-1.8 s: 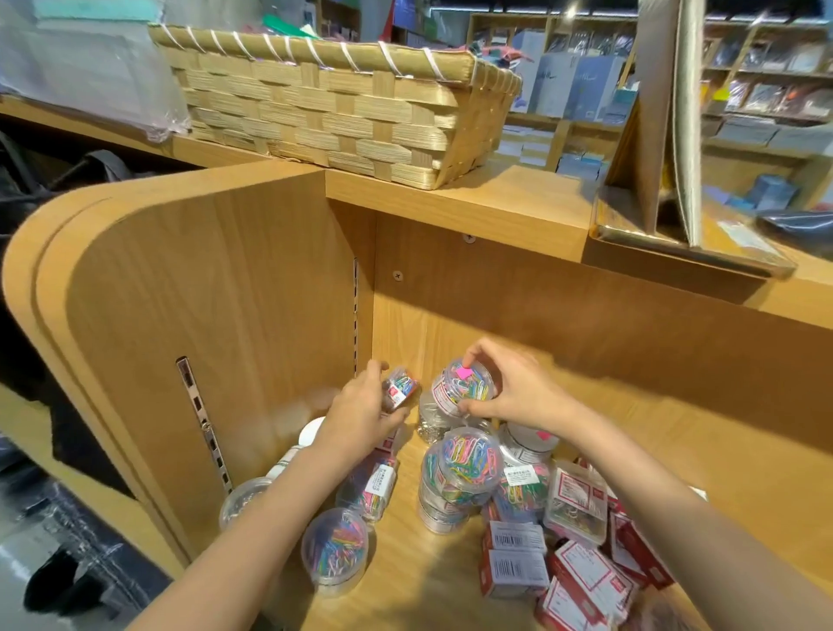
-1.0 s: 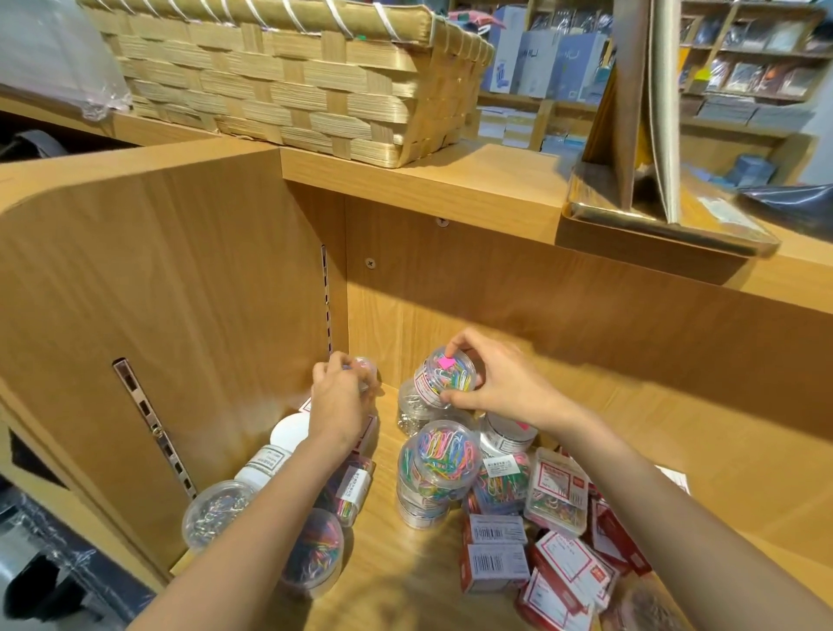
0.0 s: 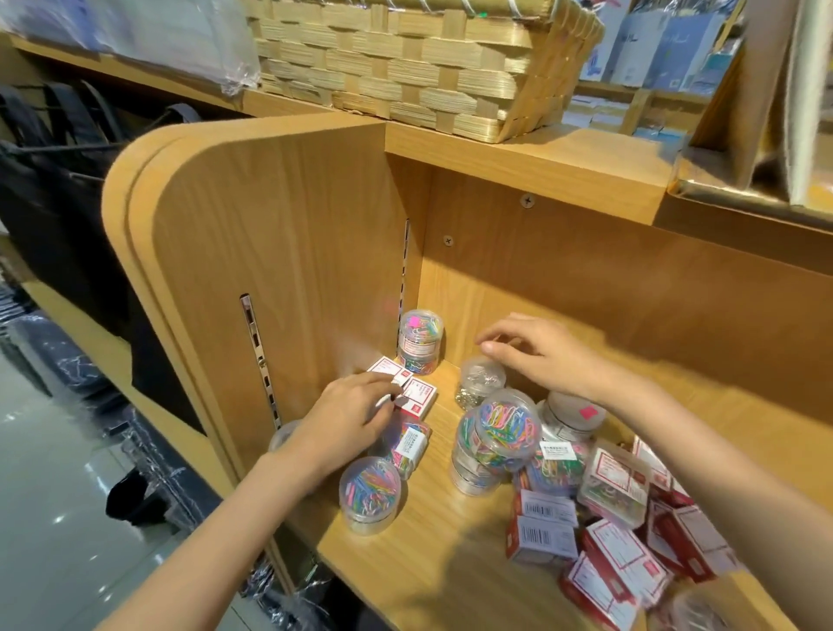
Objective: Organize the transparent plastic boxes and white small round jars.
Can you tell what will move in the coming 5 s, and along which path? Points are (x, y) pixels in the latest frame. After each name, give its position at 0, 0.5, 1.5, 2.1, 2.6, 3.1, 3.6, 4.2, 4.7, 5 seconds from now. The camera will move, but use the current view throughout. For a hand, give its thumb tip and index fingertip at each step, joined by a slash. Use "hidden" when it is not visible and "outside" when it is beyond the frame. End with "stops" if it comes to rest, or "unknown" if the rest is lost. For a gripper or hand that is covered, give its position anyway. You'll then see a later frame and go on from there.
stacked pair of round paper clip tubs: (500, 431) (491, 430) (462, 361) (451, 364) (458, 359) stops
white round jar with pink sticker: (337, 417) (337, 417) (337, 417) (337, 417) (337, 417) (337, 417) (362, 402) (475, 391) (371, 375) (368, 380)
wide clear tub of silver pins: (285, 437) (285, 437) (285, 437) hidden hidden (312, 458) (315, 463) (348, 435) (341, 442) (343, 441)
left hand: (395, 398)/(403, 386) (387, 411)/(401, 405) (400, 406)/(411, 389) (368, 407)/(381, 397) (322, 480)/(338, 440) (333, 485)/(307, 403) (318, 496)/(302, 418) (346, 461)/(352, 412) (334, 473)/(347, 423) (337, 474)/(347, 422)
right hand: (475, 346)/(470, 345) (477, 460)/(492, 403) (445, 383)/(461, 336) (456, 371)/(455, 327) (423, 468)/(404, 439) (387, 432)/(382, 390) (359, 438)/(355, 373) (451, 406)/(479, 367) (390, 382)/(387, 353) (426, 390)/(379, 355)

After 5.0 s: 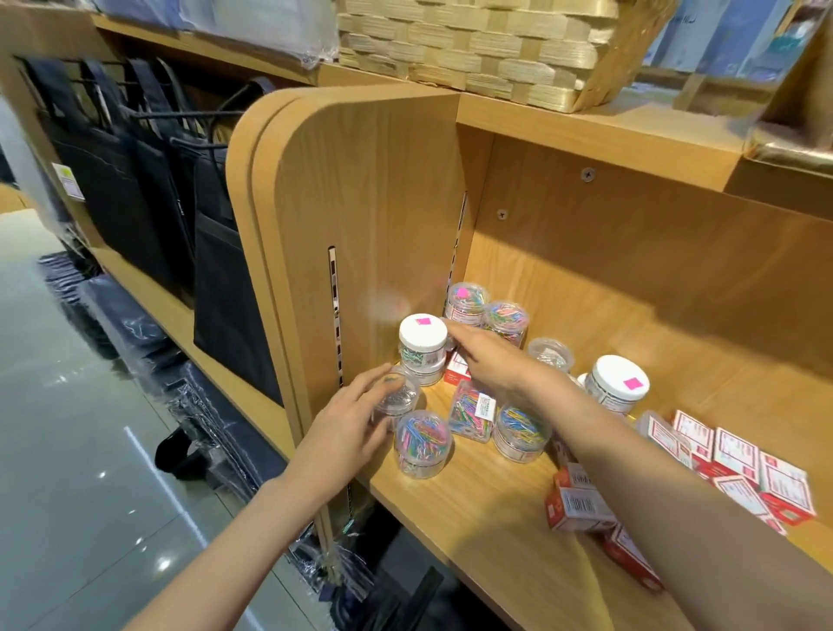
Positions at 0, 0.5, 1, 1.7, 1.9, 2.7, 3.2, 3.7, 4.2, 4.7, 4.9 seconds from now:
pair of red and white cartons: (458, 368) (461, 363) (495, 378) (706, 373) (743, 420) (737, 431) stops
clear rectangular box with red label: (664, 438) (664, 438) (664, 438) (664, 438) (664, 438) (671, 431) (627, 414) (620, 415) (508, 355) (503, 371) (496, 373)
left hand: (391, 423)/(402, 377) (404, 405)/(416, 365) (425, 420)/(427, 378) (536, 428)/(537, 407) (578, 439)/(577, 415) (538, 448)/(542, 402) (511, 449)/(506, 404) (517, 431)/(519, 399) (415, 361)/(419, 345) (416, 361)/(422, 328) (412, 374)/(416, 331)
right hand: (471, 356)/(428, 321) (461, 377)/(454, 340) (514, 373)/(478, 344) (678, 390)/(695, 328) (716, 433)/(748, 383) (638, 457)/(658, 406) (581, 426)/(622, 393) (582, 442)/(616, 392) (493, 386)/(490, 337) (492, 409)/(493, 363) (485, 410)/(484, 362)

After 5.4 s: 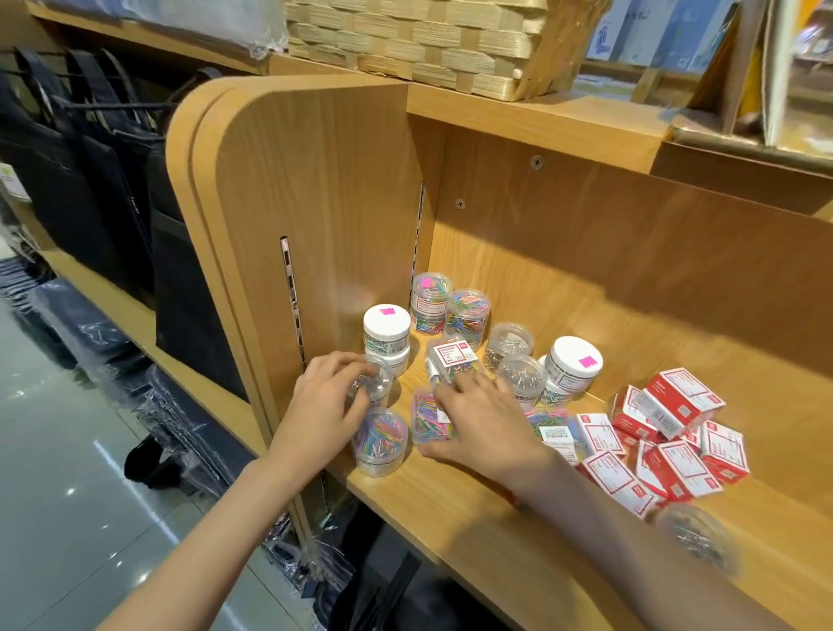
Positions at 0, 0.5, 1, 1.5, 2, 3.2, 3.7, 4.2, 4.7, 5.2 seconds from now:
round tub of yellow and blue paper clips: (493, 422) (493, 422) (493, 422) (493, 422) (493, 422) (493, 422) (518, 353) (496, 352) (501, 361) (501, 361)
round tub of pink and blue paper clips: (380, 442) (380, 442) (380, 442) (380, 442) (380, 442) (380, 442) (380, 442) (380, 442) (377, 442) (515, 320)
clear rectangular box of colored paper clips: (431, 416) (432, 418) (457, 351) (453, 352) (454, 364) stops
left hand: (363, 383)/(375, 370) (363, 385)/(374, 369) (366, 384)/(377, 369) (440, 365)/(433, 349) (455, 396)/(451, 335) (466, 374)/(475, 338) (471, 377)/(474, 341) (469, 361)/(473, 334) (333, 411)/(358, 368) (399, 375)/(410, 354)
right hand: (416, 440)/(431, 390) (414, 444)/(438, 398) (446, 379)/(472, 343) (449, 330)/(440, 323) (451, 343)/(463, 351) (506, 394)/(514, 360) (510, 363)/(534, 342) (504, 345)/(505, 326) (361, 472)/(374, 422) (494, 327)/(523, 307)

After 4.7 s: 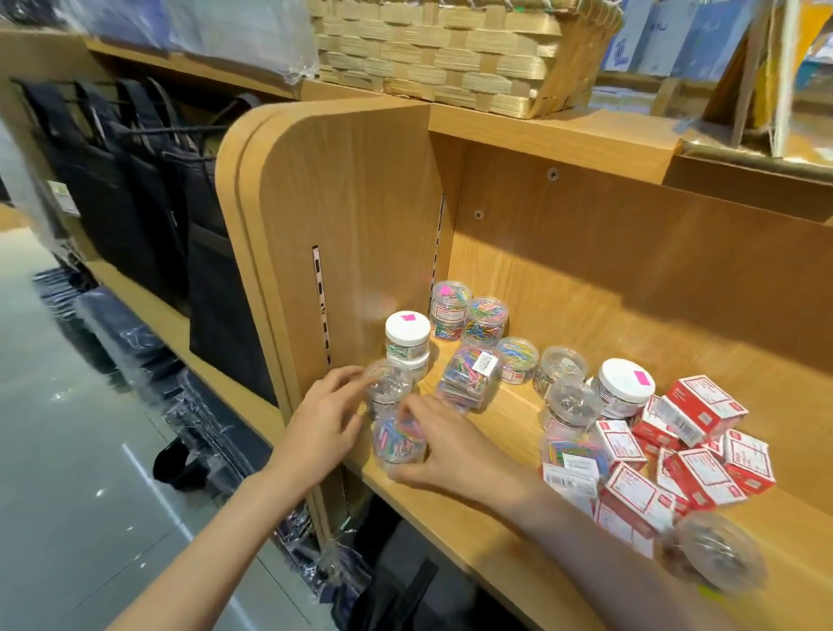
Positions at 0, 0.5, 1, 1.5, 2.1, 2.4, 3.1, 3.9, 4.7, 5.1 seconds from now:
small round tub of colored paper clips: (446, 329) (446, 329) (446, 329) (446, 329) (446, 329) (446, 329) (452, 326) (450, 331) (471, 347) hidden
round paper clip tub with pink sticker: (450, 301) (450, 301) (450, 301) (450, 301) (450, 301) (450, 301) (454, 298) (460, 306) (480, 319) hidden
round tub of pink and blue paper clips: (400, 440) (532, 325) (538, 329) stops
round clear tub of silver clips: (571, 407) (571, 407) (571, 407) (581, 358) (575, 346) (575, 346) (590, 328) (544, 277) (555, 275) (495, 255)
round clear tub of metal tacks: (560, 370) (560, 370) (560, 370) (560, 370) (560, 370) (560, 370) (588, 345) (536, 287) (536, 295) (483, 281)
left hand: (356, 411)/(380, 370) (420, 378)/(430, 358) (448, 377)/(464, 350) (467, 386)/(483, 366) (505, 380)/(515, 364) (517, 382)/(524, 368) (452, 306)/(450, 280) (439, 312)/(459, 284) (448, 320)/(483, 291) (424, 307)/(439, 276)
right hand: (383, 470)/(395, 422) (511, 333)/(540, 313) (576, 382)/(578, 360) (573, 364)/(597, 332) (632, 368)/(639, 343) (578, 383)/(600, 311) (562, 361)/(580, 292) (515, 313)/(531, 244) (526, 314)/(547, 245) (466, 296)/(486, 224)

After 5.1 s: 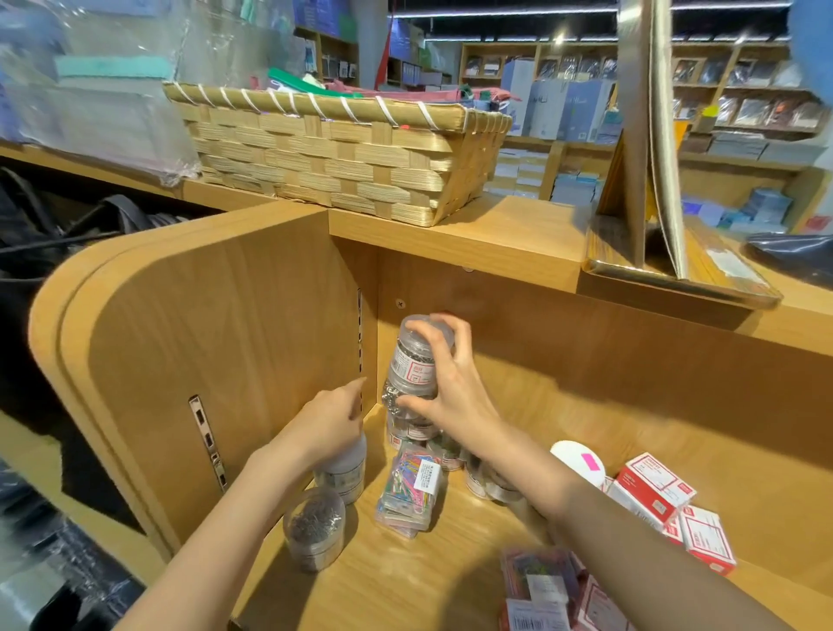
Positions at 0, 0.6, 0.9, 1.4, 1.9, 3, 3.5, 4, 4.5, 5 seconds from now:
round paper clip tub with pink sticker: hidden hidden hidden hidden (442, 424) (420, 411) stops
stacked pair of round paper clip tubs: (439, 451) (439, 451) (439, 451) (439, 451) (439, 451) (464, 443) stops
round tub of yellow and blue paper clips: (489, 484) (489, 484) (489, 484) (489, 484) (489, 484) (489, 484) (489, 484) (508, 506) (502, 505) (503, 496)
round tub of pink and blue paper clips: (478, 450) (478, 450) (478, 450) (478, 450) (478, 450) (478, 450) (526, 532) (514, 473) (502, 464) (513, 456)
white round jar with pink sticker: (342, 454) (342, 450) (324, 484) (305, 532) stops
round clear tub of silver clips: (420, 353) (381, 373) (369, 385) (378, 386) stops
round clear tub of metal tacks: (409, 399) (379, 415) (360, 431) (376, 420) stops
wide clear tub of silver pins: (315, 527) (315, 527) (315, 527) (315, 527) (315, 527) (315, 527) (315, 527) (315, 527) (315, 527) (293, 572)
left hand: (352, 413)/(366, 370) (341, 426)/(340, 387) (338, 436)/(346, 398) (345, 429)/(355, 403) (366, 453)/(373, 419) (393, 442)/(418, 417) (438, 495)/(439, 455) (439, 492)/(437, 451) (358, 469)/(369, 432) (319, 608)/(320, 499)
right hand: (395, 400)/(406, 324) (374, 415)/(363, 352) (353, 432)/(357, 356) (373, 408)/(367, 361) (459, 426)/(455, 401) (487, 442)/(475, 422) (511, 515)/(501, 481) (512, 455)/(510, 433) (464, 451)/(461, 422) (396, 531)/(382, 477)

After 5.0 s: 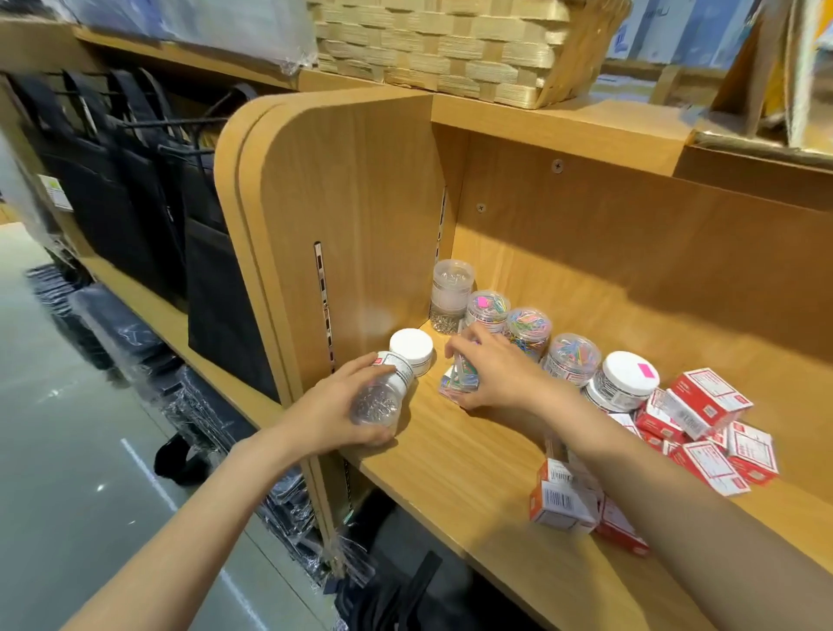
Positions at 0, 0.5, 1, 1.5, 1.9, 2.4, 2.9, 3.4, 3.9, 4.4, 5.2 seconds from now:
white round jar with pink sticker: (396, 370) (397, 387) (411, 358) (507, 334) (750, 422) outside (797, 443) (703, 392) (722, 420) (680, 422) hidden
white round jar with plain lid: (411, 349) (411, 349) (410, 330) (527, 306) (775, 388) outside (803, 406) (699, 361) (709, 383) (668, 395) hidden
clear rectangular box of colored paper clips: (463, 372) (484, 387) (504, 402) (526, 417) (526, 417) (526, 417) (526, 417) (526, 417) (526, 417) (526, 426) (527, 441)
wide clear tub of silver pins: (376, 405) (372, 408) (371, 398) (377, 387) (382, 378) stops
left hand: (394, 434)/(398, 360) (387, 430)/(383, 356) (388, 413)/(375, 353) (431, 377)/(419, 321) (615, 406)/(620, 387) (667, 456)/(676, 423) (688, 464)/(674, 417) (658, 448)/(648, 409) (677, 478)/(664, 447) (648, 450)/(651, 419) (569, 392)/(577, 367)
right hand: (457, 400)/(448, 357) (411, 402)/(378, 363) (397, 360)/(415, 324) (502, 342)/(540, 297) (724, 420)/(801, 375) (830, 500)/outside (744, 438)/(824, 395) (658, 387)/(707, 355) (676, 411)/(712, 375) (640, 416)/(677, 369) (630, 408)/(629, 355)

